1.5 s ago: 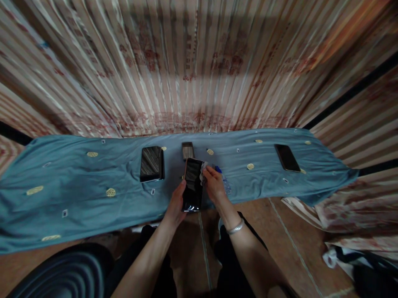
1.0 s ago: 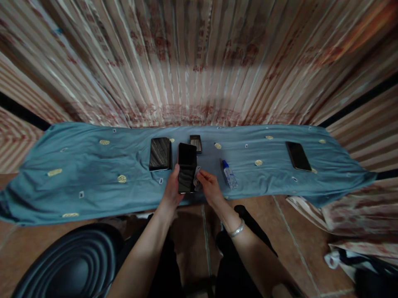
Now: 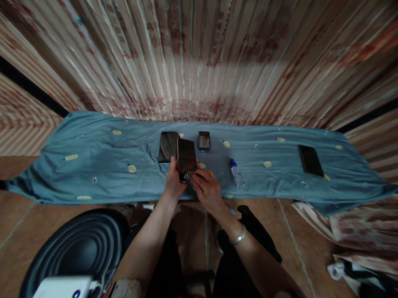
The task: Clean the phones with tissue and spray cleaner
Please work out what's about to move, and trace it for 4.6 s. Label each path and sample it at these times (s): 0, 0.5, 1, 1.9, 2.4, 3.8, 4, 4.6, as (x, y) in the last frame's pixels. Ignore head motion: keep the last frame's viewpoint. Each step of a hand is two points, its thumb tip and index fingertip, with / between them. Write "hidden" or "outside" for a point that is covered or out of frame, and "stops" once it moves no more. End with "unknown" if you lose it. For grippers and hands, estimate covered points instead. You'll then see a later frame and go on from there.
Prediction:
black smartphone with copper-colored edge: (187, 159) (191, 161) (200, 163) (200, 166) (199, 166) (198, 189) (203, 186) (200, 186)
small white tissue: (188, 176) (186, 177) (192, 170) (197, 169) (200, 170) (196, 165) (199, 162) (208, 167)
left hand: (174, 156)/(191, 155) (179, 155)/(194, 159) (187, 159)/(198, 167) (190, 159)/(201, 167) (188, 158)/(200, 165) (194, 178)/(201, 177) (199, 178)/(205, 177) (194, 180)/(201, 178)
right hand: (193, 180)/(187, 176) (192, 184)/(182, 175) (200, 178)/(189, 166) (205, 175)/(196, 166) (207, 175)/(198, 165) (202, 175)/(192, 162) (205, 171)/(196, 158) (210, 164)/(204, 160)

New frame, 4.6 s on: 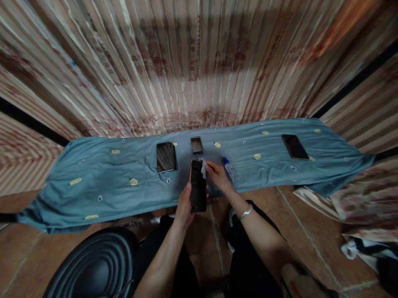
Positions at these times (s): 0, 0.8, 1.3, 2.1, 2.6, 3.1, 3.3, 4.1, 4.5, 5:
black smartphone with copper-colored edge: (198, 185) (188, 178) (185, 179) (183, 181) (181, 182) (181, 182) (184, 183) (185, 182) (195, 189) (199, 192)
small white tissue: (203, 168) (201, 196) (196, 195) (191, 199) (185, 196) (183, 197) (181, 199) (183, 184) (183, 179) (191, 165)
left hand: (192, 181)/(198, 179) (178, 174)/(189, 172) (172, 177)/(188, 171) (170, 179)/(185, 176) (168, 180)/(184, 176) (169, 180)/(185, 177) (171, 180)/(187, 179) (171, 182)/(188, 182) (184, 183)/(193, 176) (191, 186)/(200, 184)
right hand: (204, 165)/(199, 163) (199, 187)/(201, 196) (201, 195)/(193, 187) (193, 199)/(186, 193) (190, 200)/(181, 193) (188, 201)/(179, 195) (185, 203)/(177, 198) (186, 204)/(174, 193) (191, 184)/(181, 176) (197, 170)/(188, 164)

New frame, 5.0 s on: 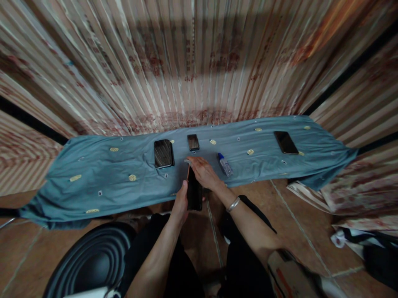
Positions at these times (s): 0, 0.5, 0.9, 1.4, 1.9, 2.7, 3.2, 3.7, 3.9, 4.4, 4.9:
black smartphone with copper-colored edge: (195, 185) (191, 181) (190, 178) (185, 172) (180, 169) (179, 172) (184, 173) (187, 171) (194, 176) (193, 176) (197, 180)
small white tissue: (187, 161) (197, 162) (198, 166) (195, 178) (194, 190) (185, 182) (184, 184) (182, 185) (189, 177) (193, 164) (200, 157)
left hand: (187, 179)/(195, 178) (183, 178)/(191, 174) (183, 174)/(189, 171) (177, 169)/(184, 169) (170, 168)/(182, 165) (166, 169)/(182, 164) (169, 172)/(186, 165) (174, 171)/(189, 168) (180, 172)/(194, 168) (181, 170)/(193, 166) (188, 172)/(198, 169)
right hand: (192, 165)/(184, 159) (196, 160)/(190, 159) (194, 161)/(193, 165) (192, 170)/(192, 177) (190, 180)/(190, 190) (194, 188)/(182, 178) (186, 194)/(173, 185) (186, 188)/(178, 176) (192, 178)/(186, 169) (193, 180)/(186, 167) (196, 172)/(194, 158)

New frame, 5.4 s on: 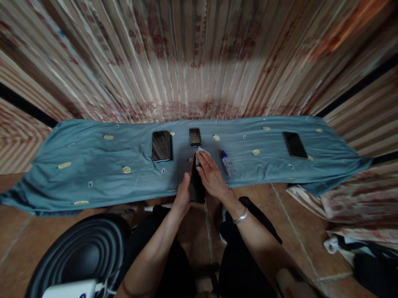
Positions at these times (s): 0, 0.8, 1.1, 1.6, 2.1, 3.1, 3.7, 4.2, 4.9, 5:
black smartphone with copper-colored edge: (197, 178) (193, 175) (192, 174) (187, 170) (192, 172) (193, 173) (198, 177) (200, 178) (196, 176) (196, 176)
small white tissue: (201, 154) (202, 161) (200, 160) (195, 169) (192, 167) (188, 167) (197, 155) (199, 151) (205, 163) (205, 164)
left hand: (188, 171)/(198, 167) (182, 168)/(195, 167) (180, 167)/(193, 167) (175, 164)/(189, 164) (181, 165)/(193, 166) (184, 168)/(193, 168) (196, 172)/(200, 168) (198, 173)/(202, 170) (187, 170)/(200, 172) (186, 169)/(200, 171)
right hand: (198, 168)/(195, 154) (207, 163)/(200, 155) (206, 166)/(197, 160) (201, 175)/(190, 169) (198, 177)/(187, 170) (193, 181)/(184, 172) (201, 168)/(193, 158) (204, 161)/(196, 151) (207, 157)/(203, 155) (207, 157)/(203, 156)

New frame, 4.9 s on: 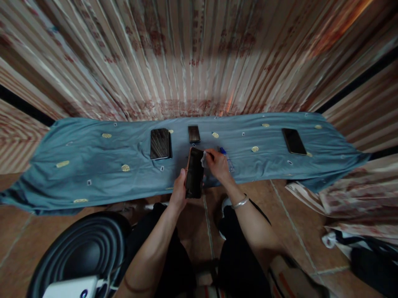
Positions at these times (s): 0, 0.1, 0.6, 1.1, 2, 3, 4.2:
black smartphone with copper-colored edge: (195, 173) (195, 173) (191, 170) (190, 169) (184, 166) (183, 166) (189, 165)
small white tissue: (204, 161) (204, 161) (201, 169) (199, 177) (196, 194) (193, 189) hidden
left hand: (185, 167)/(199, 169) (185, 166)/(198, 169) (183, 166)/(193, 168) (183, 164)/(190, 162) (176, 163)/(184, 163) (169, 162)/(182, 161) (172, 161)/(190, 158)
right hand: (206, 154)/(202, 152) (206, 154)/(202, 153) (199, 159)/(198, 159) unknown

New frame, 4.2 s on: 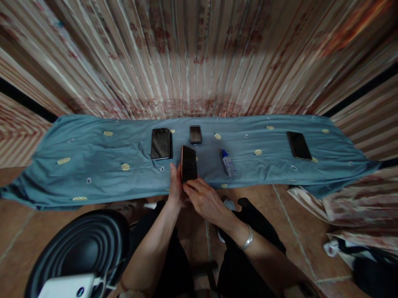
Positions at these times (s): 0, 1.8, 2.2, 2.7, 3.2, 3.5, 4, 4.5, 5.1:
black smartphone with copper-colored edge: (189, 167) (187, 186) (187, 185) (188, 183) (186, 175) (187, 169) (188, 163) (185, 160) (182, 160)
small white tissue: hidden (190, 165) (193, 166) (196, 166) (200, 164) (196, 160) (196, 156) (193, 157) (191, 166)
left hand: (173, 162)/(190, 159) (182, 177)/(188, 172) (183, 177)/(189, 173) (185, 177)/(190, 172) (183, 171)/(186, 168) (184, 166)/(185, 162) (184, 162)/(185, 157) (182, 160)/(183, 156) (179, 158)/(180, 153)
right hand: (188, 192)/(180, 189) (191, 159)/(184, 159) (193, 159)/(187, 160) (196, 159)/(191, 162) (199, 155)/(195, 158) (196, 154)/(193, 156) (197, 146)/(194, 150) (192, 147)/(190, 151) (190, 157)/(188, 162)

